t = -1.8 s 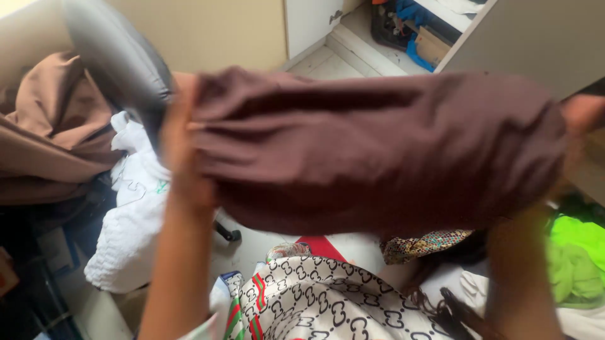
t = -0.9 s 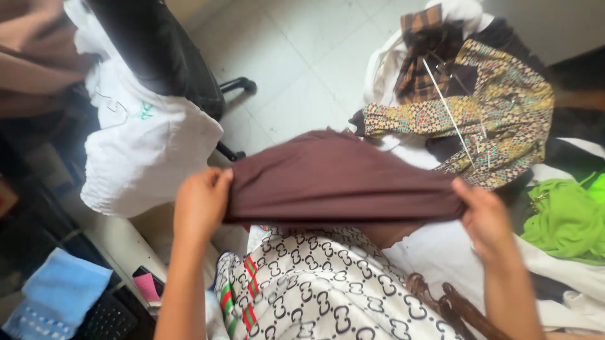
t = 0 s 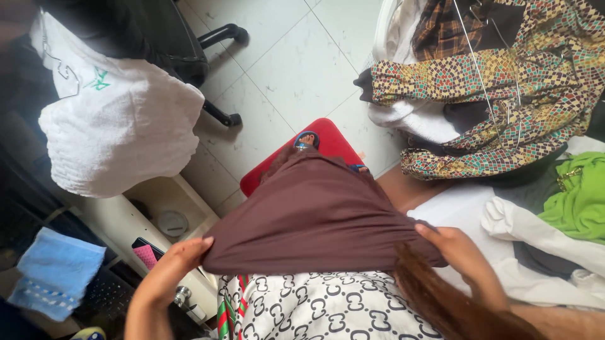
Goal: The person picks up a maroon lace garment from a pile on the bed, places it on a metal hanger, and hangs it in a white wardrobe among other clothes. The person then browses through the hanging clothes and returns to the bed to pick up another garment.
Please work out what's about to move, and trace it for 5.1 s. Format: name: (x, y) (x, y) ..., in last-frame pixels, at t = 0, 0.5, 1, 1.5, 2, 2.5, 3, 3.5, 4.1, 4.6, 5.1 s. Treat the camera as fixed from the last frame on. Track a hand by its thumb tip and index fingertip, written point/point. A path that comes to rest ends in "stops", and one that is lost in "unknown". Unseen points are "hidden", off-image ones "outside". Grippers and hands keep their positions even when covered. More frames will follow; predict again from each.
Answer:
maroon lace garment: (317, 219) (314, 202) (300, 132) (310, 5) (347, 25) outside outside (499, 227) (537, 127) (490, 104) outside
metal wire hanger: (487, 61) (487, 61) (487, 61) (487, 61) (487, 61) (487, 61) (487, 61) (487, 61) (479, 65) (456, 73) outside
left hand: (205, 242)/(213, 243) (239, 246)/(221, 211) (117, 103)/(119, 91) unknown
right hand: (421, 228)/(423, 245) (430, 206)/(433, 195) (474, 98)/(474, 65) unknown

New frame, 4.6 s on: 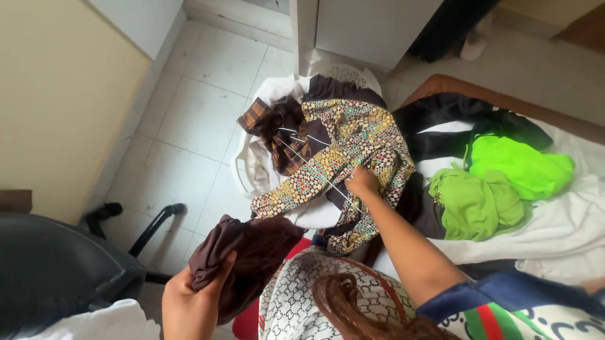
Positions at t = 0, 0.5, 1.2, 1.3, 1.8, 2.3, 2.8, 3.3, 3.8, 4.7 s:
maroon lace garment: (248, 257) (260, 252) outside outside outside outside outside outside (235, 329) (227, 293)
metal wire hanger: (317, 165) (249, 151) outside (101, 308) (202, 239) (205, 277) (163, 279) outside outside (219, 240)
left hand: (231, 259)/(223, 245) (265, 250)/(266, 240) outside outside outside outside outside outside (139, 250)/(140, 245) (192, 310)/(194, 285)
right hand: (348, 184)/(357, 172) (310, 220)/(299, 182) outside/(175, 321) (224, 329)/(190, 306) (289, 287)/(274, 256) (265, 317)/(259, 283) outside/(247, 328) (327, 325)/(324, 319) outside (293, 275)/(295, 274)

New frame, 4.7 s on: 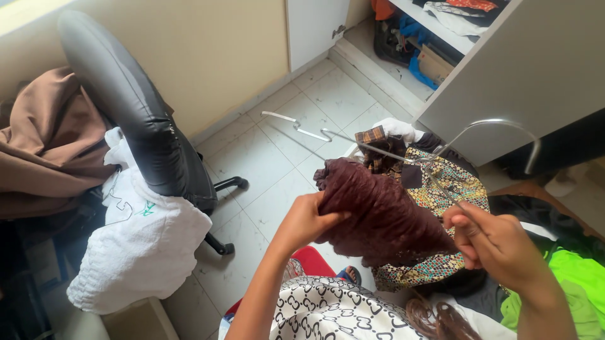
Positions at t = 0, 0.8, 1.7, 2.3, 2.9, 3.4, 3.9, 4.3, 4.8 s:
maroon lace garment: (378, 217) (375, 223) (382, 233) (339, 231) (346, 208) (320, 152) (344, 220) (354, 225) (351, 237)
metal wire hanger: (402, 175) (388, 185) (401, 181) (400, 189) (378, 162) (376, 118) (347, 152) (381, 153) (346, 173)
left hand: (345, 216)/(340, 206) (364, 214)/(334, 196) (354, 236)/(346, 243) (279, 175)/(272, 173) (309, 170)/(304, 168) (360, 199)/(357, 162) (309, 173)/(306, 149) (310, 164)/(301, 160) (382, 213)/(375, 209)
right hand: (457, 217)/(444, 225) (437, 228)/(426, 237) (456, 231)/(443, 238) (448, 232)/(435, 249) (414, 202)/(402, 218) (399, 163)/(386, 181) (399, 187)/(387, 200) (427, 161)/(418, 168) (374, 170)/(369, 181)

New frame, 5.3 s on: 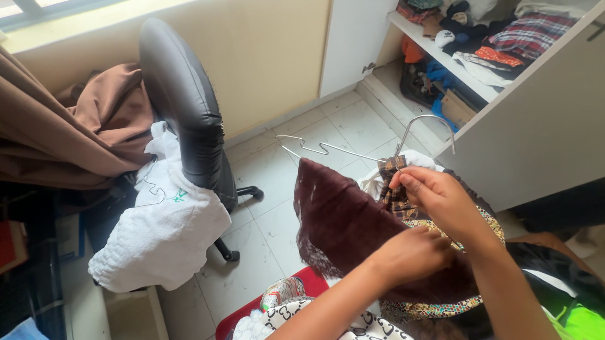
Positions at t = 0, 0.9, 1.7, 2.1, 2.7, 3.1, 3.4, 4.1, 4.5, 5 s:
maroon lace garment: (364, 227) (391, 237) (393, 230) (370, 218) (291, 210) (325, 212) (337, 209) (337, 216) (330, 208) (336, 201)
metal wire hanger: (383, 179) (404, 192) (408, 177) (362, 184) (312, 157) (325, 151) (321, 157) (332, 159) (333, 150) (350, 149)
left hand: (444, 260)/(438, 255) (317, 168)/(320, 170) (328, 166)/(326, 166) (343, 193)/(357, 199) (368, 181)/(362, 179) (299, 178)/(285, 162) (332, 176)/(327, 179) (284, 177)/(275, 174) (347, 185)/(327, 177) (383, 205)/(382, 192)
right hand: (404, 180)/(395, 190) (428, 195)/(420, 209) (413, 186)/(409, 185) (375, 152)/(371, 155) (331, 146)/(327, 156) (339, 136)/(336, 145) (335, 135)/(333, 151) (343, 138)/(341, 151) (349, 124)/(344, 138) (363, 127)/(366, 141)

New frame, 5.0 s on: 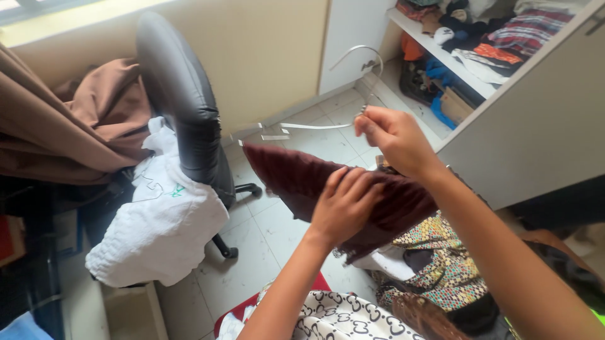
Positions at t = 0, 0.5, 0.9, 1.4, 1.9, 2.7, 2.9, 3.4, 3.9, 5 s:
maroon lace garment: (331, 194) (340, 197) (293, 218) (319, 222) (290, 201) (318, 155) (341, 132) (322, 90) (310, 29) outside
metal wire hanger: (345, 142) (334, 144) (313, 170) (314, 177) (282, 145) (309, 44) (322, 7) outside outside outside
left hand: (377, 198)/(377, 185) (312, 195)/(316, 194) (359, 215)/(350, 218) (263, 185)/(253, 176) (280, 177)/(270, 200) (287, 48)/(274, 80) (301, 14)/(293, 44) outside/(312, 3) outside/(352, 9) outside
right hand: (358, 120)/(361, 134) (321, 143)/(333, 133) (316, 155)/(307, 159) (302, 175)/(320, 182) (322, 147)/(318, 123) (393, 167)/(379, 164) (401, 149)/(387, 148) (391, 90)/(379, 93) (360, 3)/(348, 9) outside

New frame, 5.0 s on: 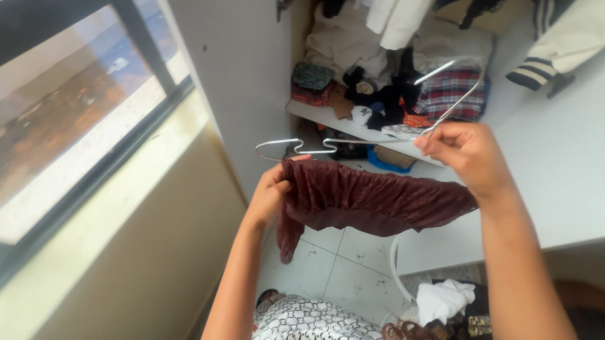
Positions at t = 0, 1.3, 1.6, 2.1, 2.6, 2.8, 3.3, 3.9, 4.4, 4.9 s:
maroon lace garment: (373, 198) (356, 196) (366, 206) (343, 201) (343, 208) (333, 184) (332, 181) (329, 198) (341, 204) (389, 207)
metal wire hanger: (402, 151) (386, 144) (387, 150) (374, 153) (371, 150) (370, 150) (366, 155) (349, 149) (359, 157) (401, 155)
left hand: (289, 188)/(310, 157) (325, 118)/(321, 123) (345, 151)/(335, 154) (311, 125)/(310, 135) (320, 136)/(316, 138) (379, 258)/(385, 224) (364, 215)/(366, 209) (325, 173)/(319, 161) (326, 167)/(306, 147) (350, 186)/(331, 149)
right hand: (422, 142)/(422, 149) (397, 138)/(397, 156) (392, 143)/(392, 162) (386, 149)/(383, 164) (387, 142)/(380, 157) (389, 141)/(380, 151) (384, 145)/(377, 147) (355, 132)/(352, 138) (367, 134)/(371, 160) (385, 144)/(401, 143)

